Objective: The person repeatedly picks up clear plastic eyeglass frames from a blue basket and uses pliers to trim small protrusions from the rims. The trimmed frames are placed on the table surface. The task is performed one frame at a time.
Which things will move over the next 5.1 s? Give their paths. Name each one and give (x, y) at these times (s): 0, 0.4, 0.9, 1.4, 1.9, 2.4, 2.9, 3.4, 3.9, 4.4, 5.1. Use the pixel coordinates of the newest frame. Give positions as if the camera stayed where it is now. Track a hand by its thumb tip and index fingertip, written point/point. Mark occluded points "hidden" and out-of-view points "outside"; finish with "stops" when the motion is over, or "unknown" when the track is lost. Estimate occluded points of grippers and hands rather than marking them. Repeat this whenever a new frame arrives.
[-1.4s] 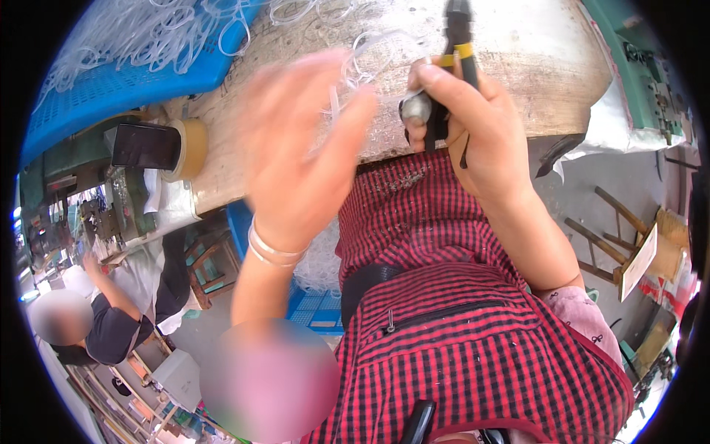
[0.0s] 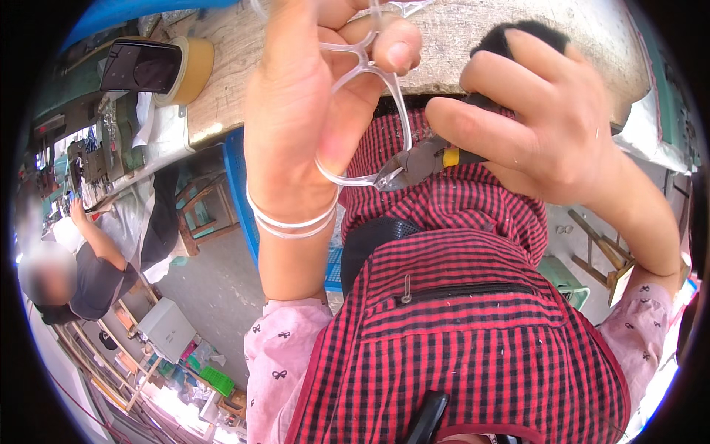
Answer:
black and yellow cutting pliers: (442, 157) (431, 140) (472, 96) (462, 149) (460, 151) (457, 164) (459, 161) (432, 167) (520, 166) (483, 178) (473, 163)
clear plastic eyeglass frame: (362, 61) (259, 73) (233, 137) hidden hidden hidden hidden hidden hidden hidden hidden
clear plastic eyeglass frame: (408, 7) (408, 7) (408, 7) (377, 24) (328, 57) (381, 69) (304, 55) (245, 138) (320, 181) hidden hidden
left hand: (263, 5)/(390, 21) (94, 136)/outside (233, 110)/(220, 65) outside (285, 18)/(376, 21) outside/(432, 17) (150, 71)/outside (151, 315)/(164, 50) (323, 207)/(320, 161) outside outside
right hand: (483, 141)/(451, 116) (448, 153)/(433, 110) (464, 116)/(428, 111) (448, 194)/(440, 143) (478, 160)/(443, 107) (498, 143)/(446, 123) (466, 172)/(457, 132) (440, 196)/(425, 139) (497, 189)/(495, 140) (470, 196)/(469, 155) (488, 173)/(461, 115)

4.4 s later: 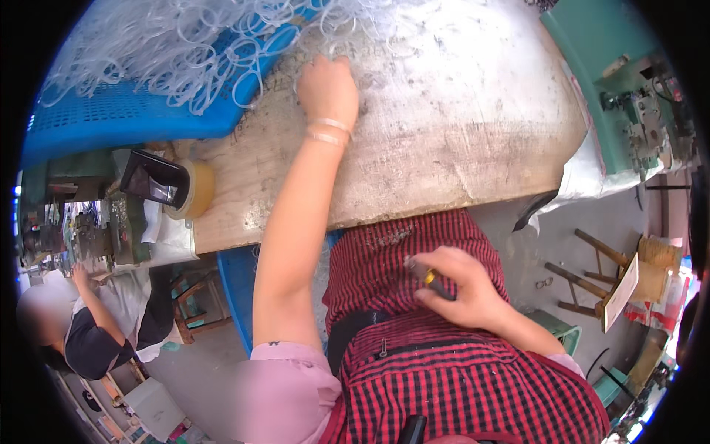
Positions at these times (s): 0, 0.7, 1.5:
black and yellow cutting pliers: (429, 277) (410, 275) (403, 281)
clear plastic eyeglass frame: hidden (311, 204) (346, 223)
left hand: (340, 75)/(339, 74) (240, 179)/(328, 144) (293, 179)/(372, 179)
right hand: (421, 293)/(415, 263) (426, 278)/(395, 247) (431, 270)/(407, 259)

